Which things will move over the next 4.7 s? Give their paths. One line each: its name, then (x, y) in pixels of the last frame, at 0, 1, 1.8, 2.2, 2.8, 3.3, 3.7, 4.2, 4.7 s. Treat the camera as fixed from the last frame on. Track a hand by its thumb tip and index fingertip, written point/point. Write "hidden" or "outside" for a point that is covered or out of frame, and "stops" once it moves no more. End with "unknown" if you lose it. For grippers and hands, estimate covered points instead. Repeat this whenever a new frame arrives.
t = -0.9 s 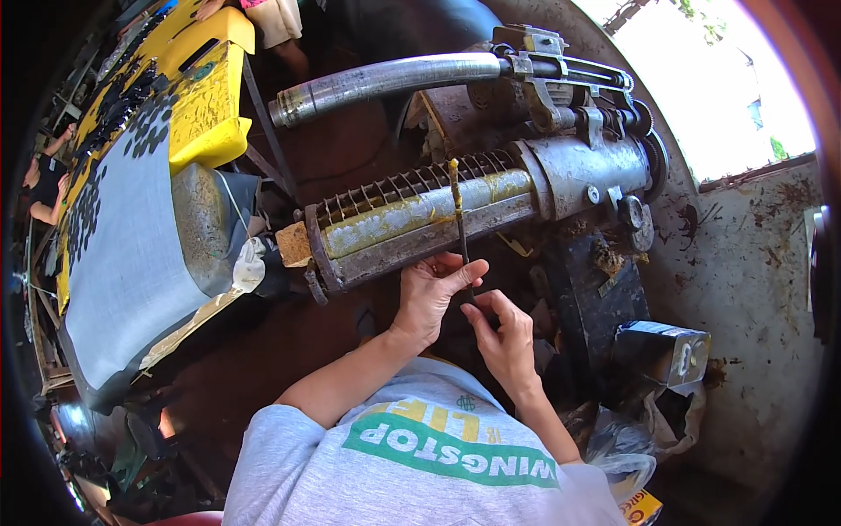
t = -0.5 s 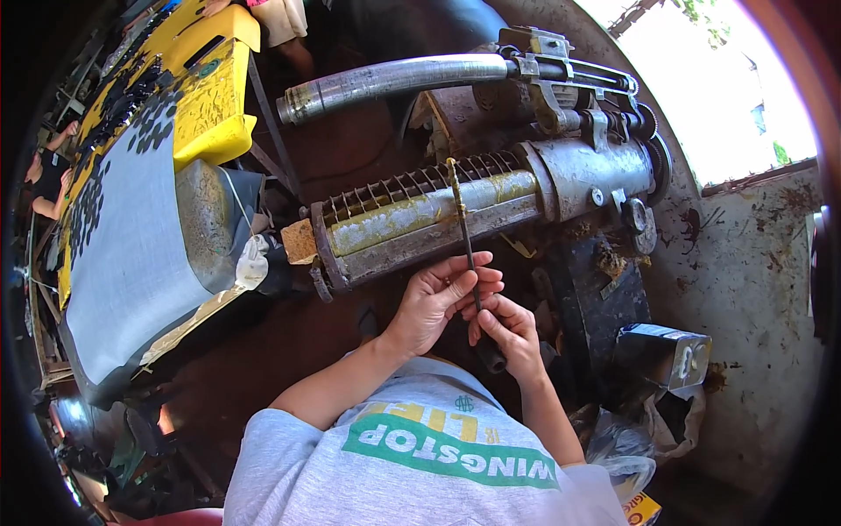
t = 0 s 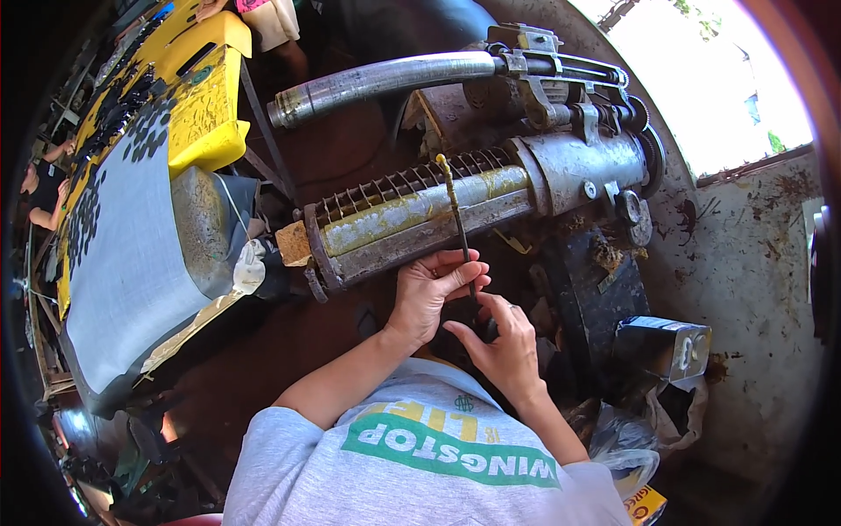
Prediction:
thin metal rod tool with glue-coated tip: (465, 249) (463, 248) (456, 250) (459, 249) (461, 245) (448, 241) (452, 247) (454, 245) (426, 250)
left hand: (473, 267)/(476, 253) (469, 267)/(479, 256) (458, 272)/(474, 258) (465, 274)/(468, 259) (473, 272)/(479, 263) (460, 278)/(474, 267) (463, 276)/(469, 263) (471, 268)/(462, 260) (435, 278)/(457, 260)
right hand: (457, 325)/(478, 298) (478, 329)/(483, 308) (473, 313)/(459, 316) (533, 282)/(515, 278) (477, 308)/(467, 303) (486, 306)/(463, 317) (547, 287)/(524, 279) (464, 299)/(477, 289) (460, 306)/(452, 281)

